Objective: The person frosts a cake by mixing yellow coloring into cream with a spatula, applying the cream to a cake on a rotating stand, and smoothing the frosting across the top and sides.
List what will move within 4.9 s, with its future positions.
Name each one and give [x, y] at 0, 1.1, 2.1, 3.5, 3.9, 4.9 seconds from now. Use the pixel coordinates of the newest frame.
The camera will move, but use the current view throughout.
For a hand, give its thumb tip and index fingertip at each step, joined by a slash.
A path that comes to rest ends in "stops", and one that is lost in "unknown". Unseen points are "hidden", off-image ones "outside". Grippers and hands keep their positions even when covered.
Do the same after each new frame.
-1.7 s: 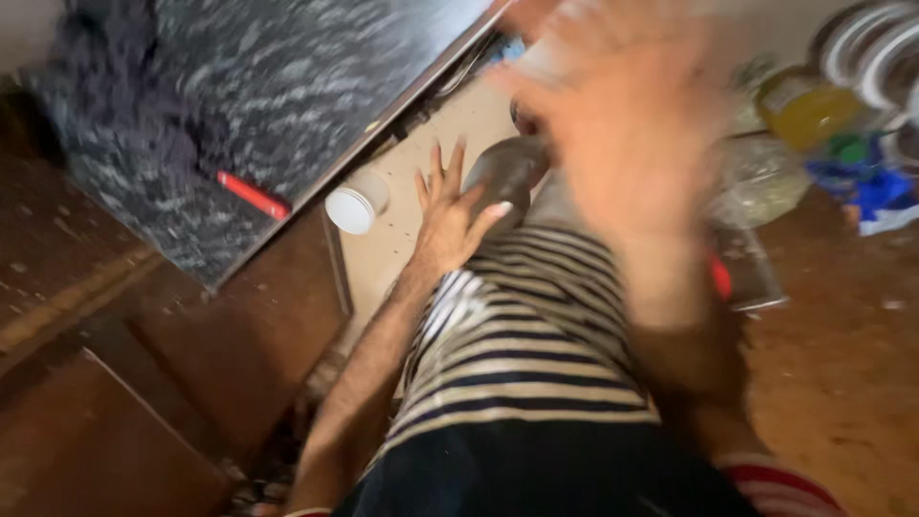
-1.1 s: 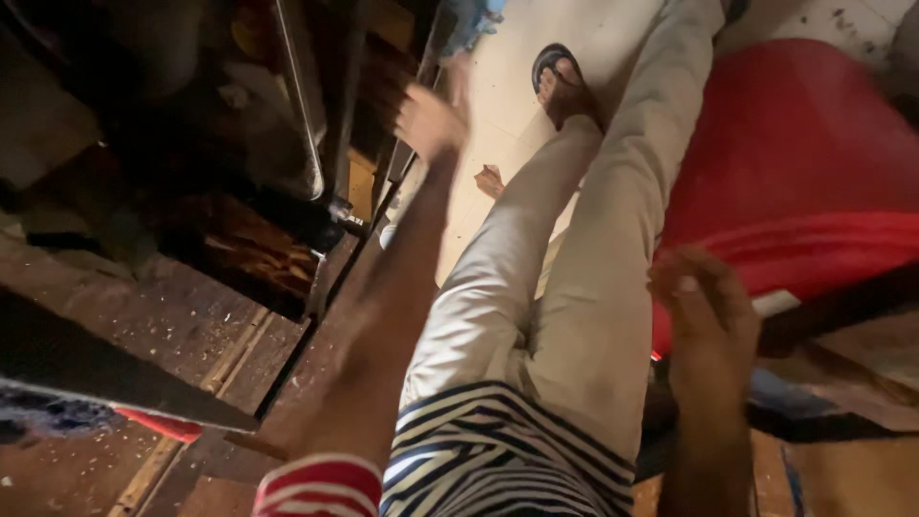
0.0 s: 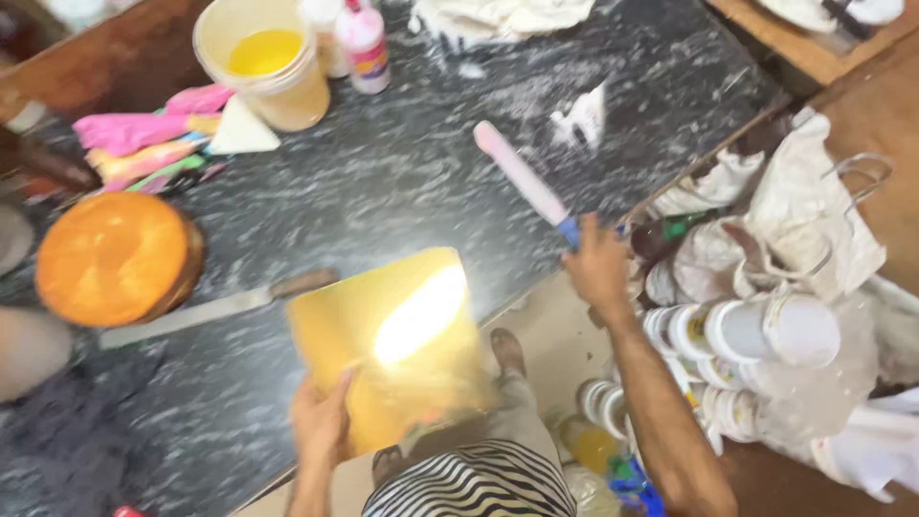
square gold cake board: [391, 349] [363, 344] [410, 281] [359, 275] stops
blue-handled icing spatula: [534, 190] [566, 233] [540, 244] [510, 178] stops
round sponge cake: [119, 258] [119, 258] [119, 258] [119, 258] [93, 287] [211, 249]
left hand: [348, 377]/[342, 368] [339, 385]/[318, 376] [392, 312]/[372, 298] [203, 318]/[180, 333] [169, 263]/[173, 289] [370, 304]/[327, 305]
right hand: [566, 254]/[588, 214] [621, 281]/[617, 255] [587, 286]/[577, 272] [507, 227]/[498, 203] [228, 229]/[250, 234] [433, 264]/[437, 222]

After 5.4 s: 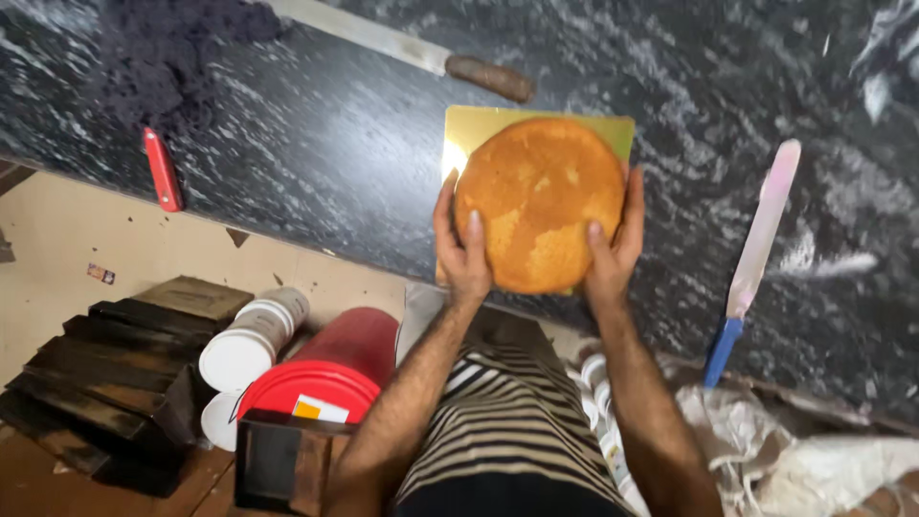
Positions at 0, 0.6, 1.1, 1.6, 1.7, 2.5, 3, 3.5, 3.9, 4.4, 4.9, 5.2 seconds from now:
square gold cake board: [536, 197] [447, 261] [324, 255] [54, 223] outside outside outside [42, 105] [259, 163] [237, 100] [251, 55] [270, 84]
blue-handled icing spatula: [752, 263] [752, 263] [752, 263] [752, 263] [752, 263] [752, 263] [752, 263] [609, 192] [640, 188] [756, 52] [607, 212] [700, 216]
round sponge cake: [540, 205] [447, 279] [311, 293] outside outside outside outside outside [240, 160] [205, 94] [220, 47] [243, 76]
dark round cake turntable: outside outside outside outside outside outside outside [63, 78] [283, 153] [248, 111] [265, 74] [297, 104]
dark frayed cleaning cloth: [169, 60] [169, 60] [169, 60] [169, 60] [169, 60] [133, 30] [214, 76] outside stops
left hand: [473, 214]/[440, 177] [372, 284]/[391, 282] [292, 296]/[324, 269] [51, 285]/[94, 243] outside/[21, 222] outside outside outside outside outside [134, 54]/[166, 50] [150, 68]/[184, 93]
right hand: [593, 219]/[636, 171] [502, 264]/[530, 206] [393, 277]/[429, 179] [2, 284]/outside outside [64, 39]/outside [242, 43]/[243, 53] [564, 215]/[608, 216] [623, 239]/[620, 230] [738, 73]/[770, 42] [575, 267]/[596, 240] [657, 251]/[690, 234]

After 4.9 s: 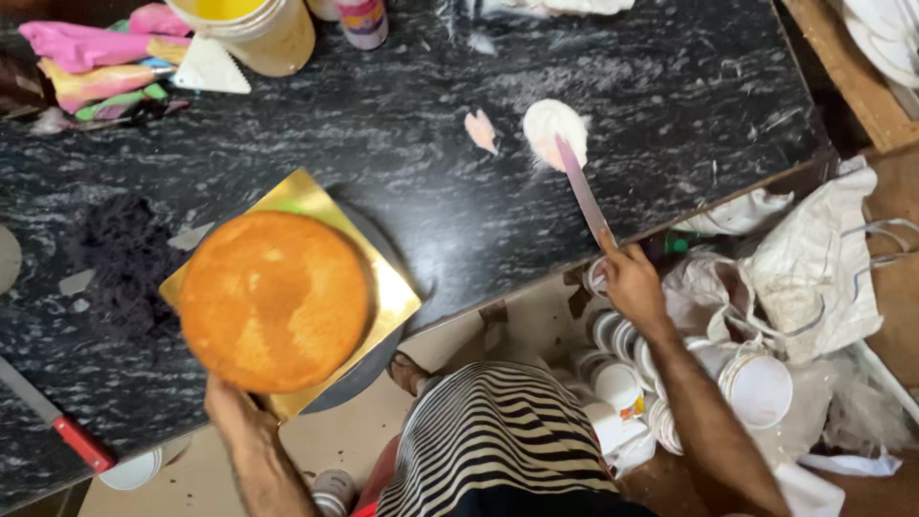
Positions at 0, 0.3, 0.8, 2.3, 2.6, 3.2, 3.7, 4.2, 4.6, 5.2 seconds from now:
square gold cake board: [292, 296] [319, 300] [285, 305] [348, 259] [339, 273] [328, 274] [327, 282] [331, 279] [332, 267] [323, 269]
blue-handled icing spatula: [592, 213] [643, 174] [532, 220] [357, 327] [348, 366] [380, 292] [376, 302] [371, 315] [386, 293] [344, 364]
round sponge cake: [274, 302] [310, 299] [276, 299] [346, 247] [338, 253] [328, 256] [329, 267] [327, 268] [333, 258] [325, 259]
dark round cake turntable: [299, 309] [317, 323] [281, 329] [336, 299] [330, 307] [329, 299] [302, 320] [310, 314] [317, 303] [313, 296]
left hand: [215, 355]/[231, 339] [227, 358]/[255, 360] [207, 379]/[239, 356] [269, 327]/[285, 319] [319, 349]/[325, 342] [334, 364]/[337, 355] [275, 380]/[305, 332] [286, 373]/[303, 348] [309, 361]/[323, 347] [295, 365]/[307, 342]
right hand: [606, 263]/[602, 233] [648, 207]/[658, 180] [552, 274]/[558, 235] [470, 323]/[438, 303] [452, 348]/[416, 324] [474, 302]/[448, 275] [475, 311]/[448, 283] [470, 321]/[444, 295] [479, 303]/[453, 276] [453, 363]/[424, 335]

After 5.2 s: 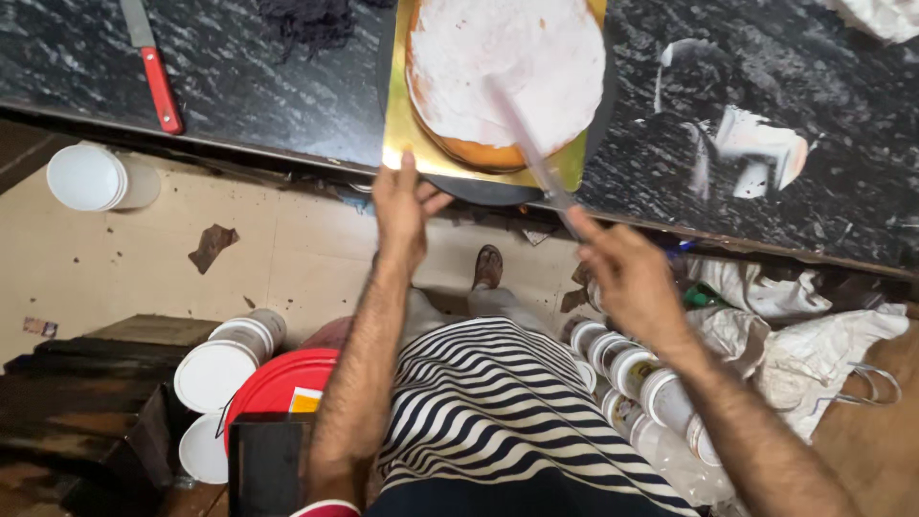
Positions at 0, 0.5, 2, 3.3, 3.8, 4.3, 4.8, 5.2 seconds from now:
square gold cake board: [495, 83] [483, 90] [473, 91] [455, 116] [489, 100] [459, 105] [411, 78] [493, 59]
blue-handled icing spatula: [538, 165] [514, 188] [586, 60] [451, 190] [544, 107] [564, 142] [618, 172] [807, 183]
round sponge cake: [505, 75] [496, 71] [479, 76] [472, 100] [503, 74] [471, 91] [421, 64] [501, 40]
dark round cake turntable: [497, 95] [486, 93] [471, 106] [452, 114] [474, 114] [453, 124] [409, 96] [479, 76]
left hand: [406, 155]/[416, 145] [469, 199]/[473, 199] [375, 121]/[396, 122] [427, 204]/[442, 198] [435, 159]/[442, 158] [360, 142]/[419, 137] [345, 141]/[379, 136] [362, 154]/[372, 147]
right hand: [578, 247]/[573, 205] [553, 283]/[548, 239] [620, 139]/[618, 98] [500, 257]/[491, 202] [660, 133]/[575, 107] [682, 169]/[589, 144] [765, 227]/[663, 157] [790, 270]/[821, 242]

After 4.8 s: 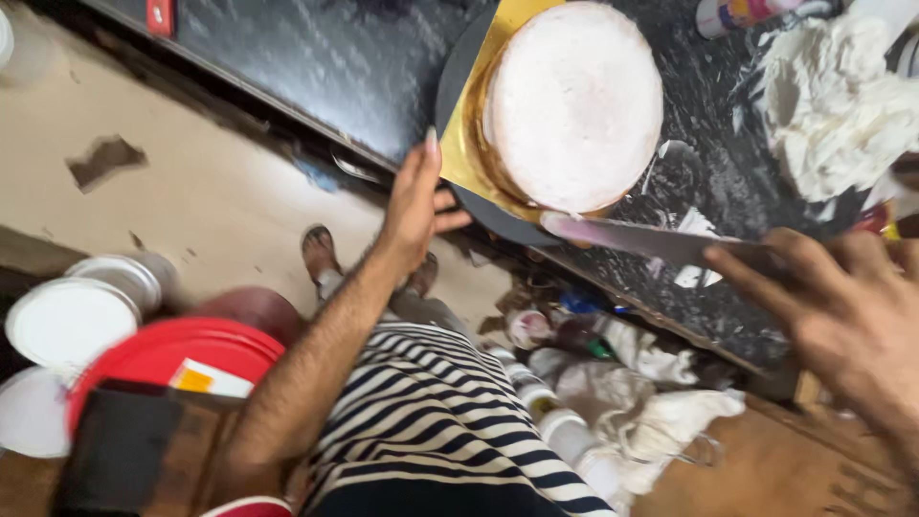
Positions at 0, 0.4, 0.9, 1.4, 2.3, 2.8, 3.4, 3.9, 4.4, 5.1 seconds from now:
square gold cake board: [546, 115] [562, 115] [570, 73] stops
blue-handled icing spatula: [682, 248] [775, 285] [749, 351] [591, 269] [609, 264] [740, 334] [741, 317] [584, 264] [820, 292] [689, 297]
round sponge cake: [573, 109] [581, 104] [593, 63] stops
dark round cake turntable: [534, 129] [550, 125] [559, 93] stops
dark frayed cleaning cloth: outside outside outside outside [554, 146] [592, 222] [579, 209] [584, 193] [595, 204] [617, 203]
left hand: [428, 144]/[445, 144] [428, 158]/[433, 152] [313, 40]/[300, 48] outside [399, 133]/[377, 121] [540, 200]/[527, 171] [533, 201]/[523, 170] [547, 194]/[527, 165] [537, 180]/[523, 163] [557, 170]/[540, 153]
right hand: [800, 329]/[733, 249] [747, 354]/[775, 336] [721, 390]/[739, 377] [583, 324]/[610, 308] [582, 327]/[598, 302] [695, 365]/[715, 358] [704, 339]/[711, 332] [594, 329]/[607, 305] [780, 323]/[786, 317] [647, 351]/[674, 328]

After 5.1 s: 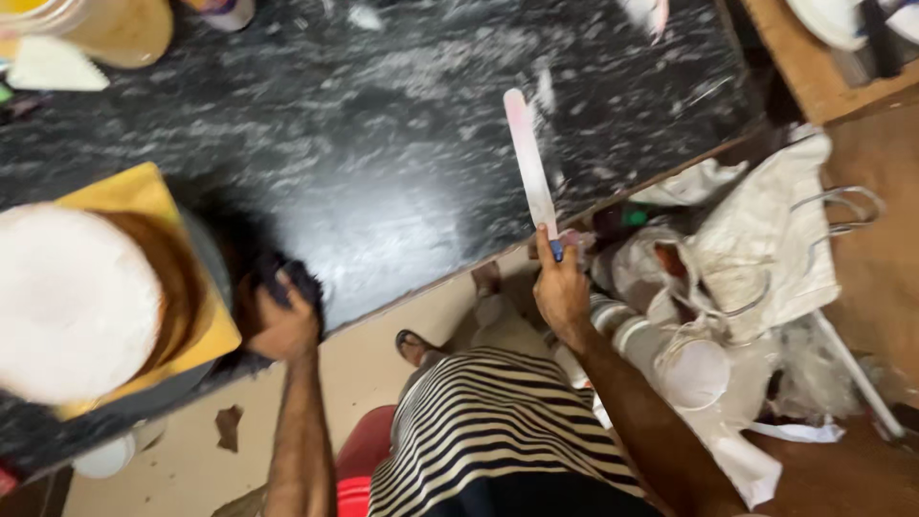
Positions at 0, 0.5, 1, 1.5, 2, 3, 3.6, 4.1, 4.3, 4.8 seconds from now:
blue-handled icing spatula: [536, 180] [450, 239] [449, 209] [434, 182] [628, 23] hidden hidden hidden hidden [547, 117]
dark frayed cleaning cloth: [292, 284] [283, 295] [295, 289] [300, 293] [284, 293] [350, 401] [296, 445] [231, 446] [110, 401] [345, 369]
left hand: [281, 274]/[262, 277] [278, 281]/[255, 285] [287, 277]/[260, 283] [295, 280]/[243, 290] [240, 332]/[223, 290] [334, 412]/[334, 400] [275, 459]/[289, 432] [172, 465]/[186, 440] [108, 389]/[100, 392] [315, 422]/[344, 391]
right hand: [555, 261]/[550, 220] [496, 289]/[492, 254] [538, 301]/[527, 273] [518, 234]/[507, 207] [634, 119]/[637, 86] [390, 416]/[368, 412] [304, 441]/[300, 429] [290, 479]/[270, 459] [304, 462]/[293, 445] [359, 348]/[361, 351]

